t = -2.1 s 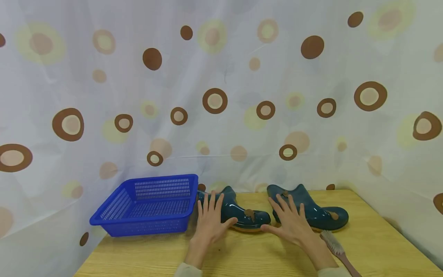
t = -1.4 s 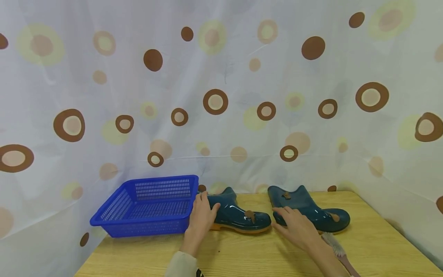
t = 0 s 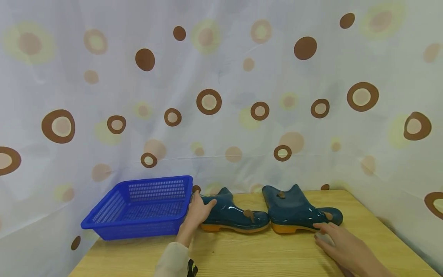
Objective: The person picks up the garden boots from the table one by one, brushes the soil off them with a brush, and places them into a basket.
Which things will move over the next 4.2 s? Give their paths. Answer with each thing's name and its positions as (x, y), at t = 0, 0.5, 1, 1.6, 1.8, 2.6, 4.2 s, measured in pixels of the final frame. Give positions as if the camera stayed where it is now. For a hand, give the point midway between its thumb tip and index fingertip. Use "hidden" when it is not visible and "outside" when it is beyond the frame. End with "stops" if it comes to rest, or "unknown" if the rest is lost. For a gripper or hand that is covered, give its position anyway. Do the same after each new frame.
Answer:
dark teal rubber boot: (226, 212) (225, 212) (226, 212) (223, 206) (223, 203) (221, 201) (218, 203)
right hand: (313, 229) (322, 238) (326, 242) (329, 247) (332, 250) (340, 254) unknown

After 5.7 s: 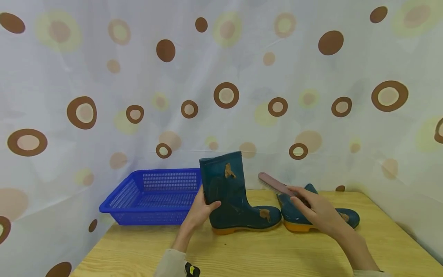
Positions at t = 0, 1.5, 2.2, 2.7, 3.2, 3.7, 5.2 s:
pink scrubbing brush: (280, 187) (269, 177) (259, 183) (256, 183) (258, 186) (260, 189) (259, 177)
left hand: (221, 185) (225, 190) (227, 194) (227, 195) (226, 195) (226, 194) (210, 178)
right hand: (291, 192) (281, 184) (272, 187) (269, 188) (270, 190) (273, 191) (272, 185)

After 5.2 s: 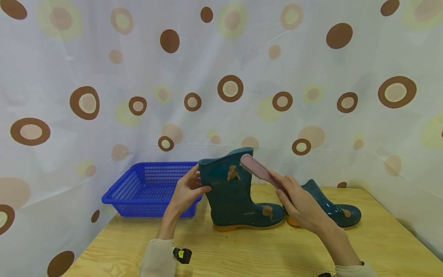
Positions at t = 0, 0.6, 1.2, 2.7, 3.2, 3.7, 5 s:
pink scrubbing brush: (263, 172) (256, 179) (260, 182) (260, 180) (260, 186) (262, 188) (262, 183)
right hand: (276, 181) (270, 185) (273, 188) (276, 186) (274, 191) (277, 192) (279, 187)

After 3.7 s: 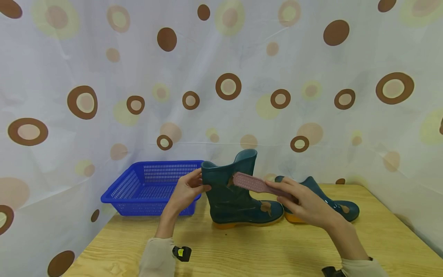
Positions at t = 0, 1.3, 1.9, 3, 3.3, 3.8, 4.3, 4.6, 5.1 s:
pink scrubbing brush: (260, 185) (261, 181) (256, 182) (261, 183) (258, 181) (251, 185) (259, 184) (261, 184) (267, 174)
right hand: (275, 189) (277, 184) (272, 187) (278, 188) (275, 185) (269, 188) (275, 188) (277, 188) (284, 181)

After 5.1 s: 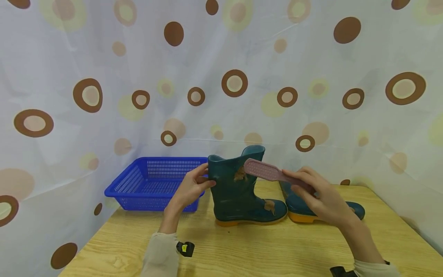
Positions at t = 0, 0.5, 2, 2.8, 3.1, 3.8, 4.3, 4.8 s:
pink scrubbing brush: (272, 172) (257, 186) (271, 174) (266, 183) (267, 187) (272, 183) (272, 179) (269, 177)
right hand: (289, 180) (274, 189) (286, 180) (283, 189) (284, 191) (288, 186) (290, 181) (285, 181)

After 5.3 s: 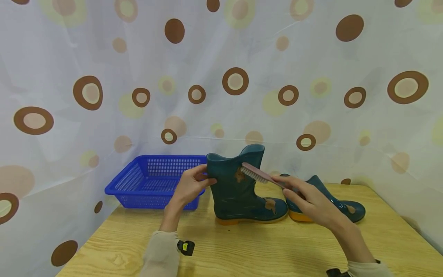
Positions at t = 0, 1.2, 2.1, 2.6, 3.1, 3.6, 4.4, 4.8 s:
pink scrubbing brush: (267, 176) (266, 179) (268, 179) (266, 179) (264, 181) (265, 179) (261, 178) (261, 184)

